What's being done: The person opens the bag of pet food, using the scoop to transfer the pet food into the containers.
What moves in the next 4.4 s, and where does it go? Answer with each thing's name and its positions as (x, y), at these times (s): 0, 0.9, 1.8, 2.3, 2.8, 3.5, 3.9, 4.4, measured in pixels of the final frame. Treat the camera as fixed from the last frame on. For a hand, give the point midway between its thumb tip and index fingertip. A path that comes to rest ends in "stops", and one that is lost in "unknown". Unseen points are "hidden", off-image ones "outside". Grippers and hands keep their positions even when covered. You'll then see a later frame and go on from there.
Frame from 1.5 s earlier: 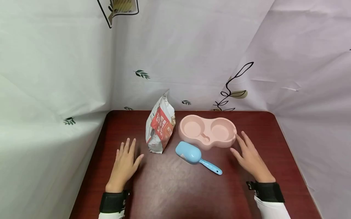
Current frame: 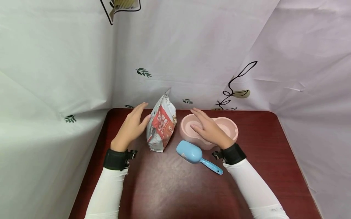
red and white pet food bag: (161, 123) (162, 124) (161, 128) (161, 141) stops
left hand: (149, 110) (161, 92) (166, 98) (168, 111) (169, 110) (167, 109) (167, 110) (165, 111)
right hand: (192, 118) (172, 106) (163, 106) (165, 120) (170, 114) stops

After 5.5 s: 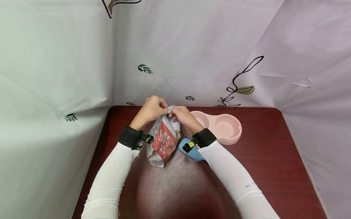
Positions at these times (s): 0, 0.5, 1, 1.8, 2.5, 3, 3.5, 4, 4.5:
left hand: (168, 111) (168, 110) (168, 111) (168, 112) (165, 112) (167, 115) (164, 118) (163, 117) (156, 116)
right hand: (170, 113) (173, 113) (169, 115) (169, 117) (173, 120) (168, 120) (166, 119) (170, 121) (176, 124)

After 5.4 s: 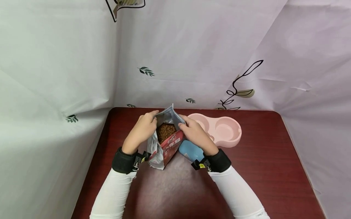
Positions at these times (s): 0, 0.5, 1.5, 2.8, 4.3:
red and white pet food bag: (167, 137) (166, 140) (159, 136) (156, 132) (155, 135)
blue plastic scoop: (195, 154) (195, 154) (195, 154) (195, 154) (204, 158)
left hand: (158, 113) (148, 116) (145, 111) (163, 130) (170, 132)
right hand: (179, 119) (184, 123) (175, 125) (176, 144) (212, 164)

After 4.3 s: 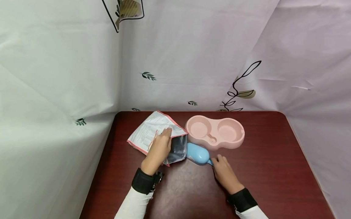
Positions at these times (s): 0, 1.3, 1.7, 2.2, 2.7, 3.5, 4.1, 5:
blue plastic scoop: (203, 157) (209, 165) (208, 164) (198, 162) (190, 155) (178, 148) stops
right hand: (214, 164) (219, 177) (218, 179) (211, 175) (201, 165) (183, 158) (177, 155) (180, 156)

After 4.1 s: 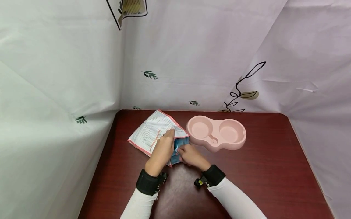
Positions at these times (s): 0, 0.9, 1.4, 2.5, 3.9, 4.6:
blue plastic scoop: (176, 147) (177, 149) (180, 151) (222, 133) (221, 126) (220, 125)
right hand: (178, 155) (181, 156) (186, 159) (234, 140) (229, 130) (229, 131)

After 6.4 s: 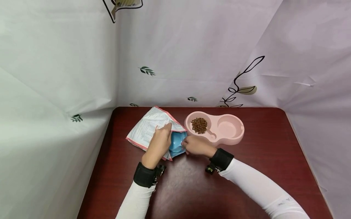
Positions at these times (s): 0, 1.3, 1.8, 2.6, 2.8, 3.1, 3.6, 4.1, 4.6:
blue plastic scoop: (178, 143) (173, 140) (175, 143) (183, 144) (192, 146) (217, 144) (242, 132) (241, 130) (241, 127)
right hand: (184, 149) (174, 148) (180, 150) (192, 153) (204, 155) (228, 153) (254, 140) (253, 135) (253, 132)

